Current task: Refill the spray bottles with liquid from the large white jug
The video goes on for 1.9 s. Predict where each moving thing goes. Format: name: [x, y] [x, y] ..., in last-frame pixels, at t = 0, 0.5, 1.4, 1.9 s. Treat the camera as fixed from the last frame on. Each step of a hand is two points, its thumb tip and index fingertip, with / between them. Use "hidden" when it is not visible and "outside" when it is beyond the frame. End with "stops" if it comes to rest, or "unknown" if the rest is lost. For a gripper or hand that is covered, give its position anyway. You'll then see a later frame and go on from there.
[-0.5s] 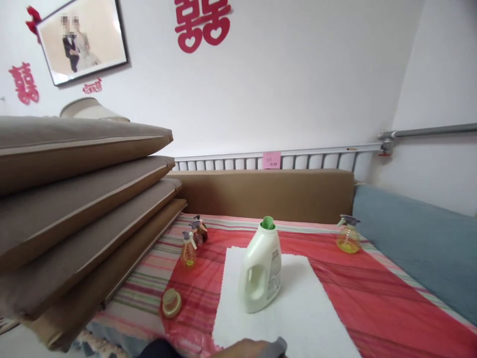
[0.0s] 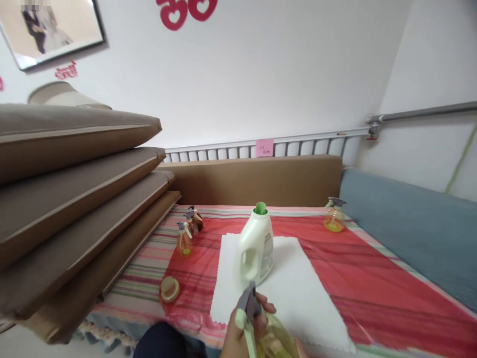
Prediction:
yellow spray bottle with gray trigger head: [267, 334] [276, 342] [272, 341] [275, 343]
left hand: [262, 317]/[265, 300] [270, 316]/[264, 294] [267, 318]/[255, 299] [270, 325]/[263, 302]

